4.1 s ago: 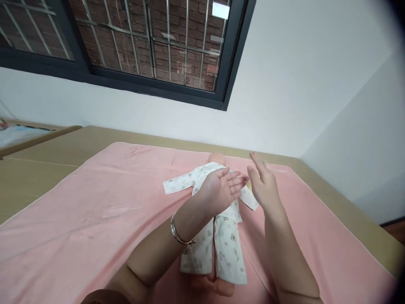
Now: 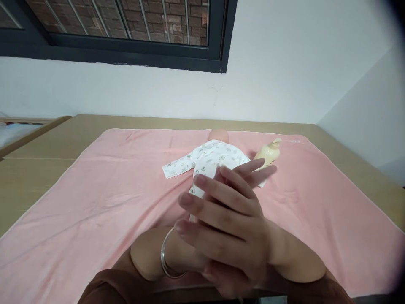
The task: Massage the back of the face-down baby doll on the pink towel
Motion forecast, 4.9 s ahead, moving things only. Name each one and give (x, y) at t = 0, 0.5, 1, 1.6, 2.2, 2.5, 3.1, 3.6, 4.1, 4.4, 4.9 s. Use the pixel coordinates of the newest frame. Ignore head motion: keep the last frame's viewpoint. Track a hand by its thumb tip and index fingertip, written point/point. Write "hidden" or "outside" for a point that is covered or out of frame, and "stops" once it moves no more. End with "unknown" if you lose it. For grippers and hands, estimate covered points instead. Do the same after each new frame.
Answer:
baby doll in white patterned pajamas: (212, 162) (212, 162) (218, 190) stops
left hand: (242, 181)/(256, 165) (206, 141)/(233, 132) (211, 145)/(216, 146) (207, 148)/(210, 146) (206, 150)/(209, 146) (206, 150)/(209, 146) (206, 150)/(210, 146) (208, 150)/(209, 147) (211, 151)/(212, 146) stops

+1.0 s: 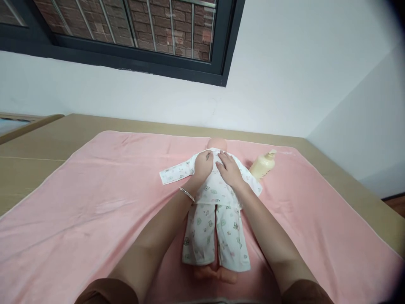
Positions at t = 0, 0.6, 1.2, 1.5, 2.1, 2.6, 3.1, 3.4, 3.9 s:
right hand: (217, 163)/(216, 154) (218, 163)/(213, 157) (218, 163)/(216, 155) (215, 167)/(210, 160) (216, 164)/(210, 159) (222, 160)/(224, 159) (221, 160)/(220, 154) (223, 161)/(221, 163) (222, 161)/(220, 155)

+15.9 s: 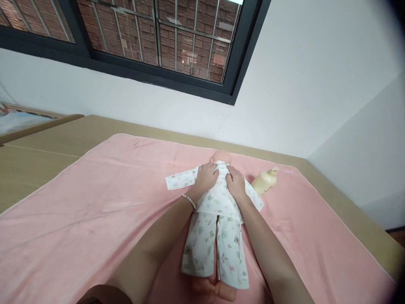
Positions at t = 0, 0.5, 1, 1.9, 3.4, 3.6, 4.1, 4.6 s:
left hand: (217, 169)/(219, 167) (216, 170)/(217, 169) (217, 170)/(217, 166) (213, 167)/(213, 163) (260, 166)/(268, 170) (258, 170)/(266, 172) (234, 162)/(246, 161) (263, 181)/(275, 170)
right hand: (229, 174)/(225, 166) (230, 174)/(228, 169) (228, 174)/(225, 166) (222, 175)/(220, 166) (275, 176)/(267, 164) (274, 175)/(269, 162) (227, 175)/(226, 156) (269, 178)/(270, 149)

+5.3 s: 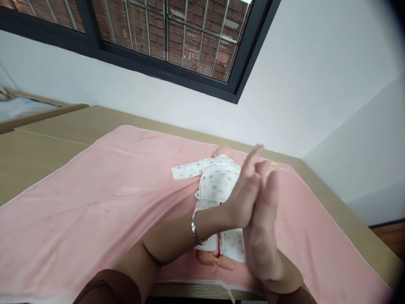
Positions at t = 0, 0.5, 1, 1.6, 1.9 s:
left hand: (258, 169)/(262, 145) (230, 147)/(242, 144) (223, 156)/(225, 157) (219, 159)/(222, 160) (229, 167)/(229, 159)

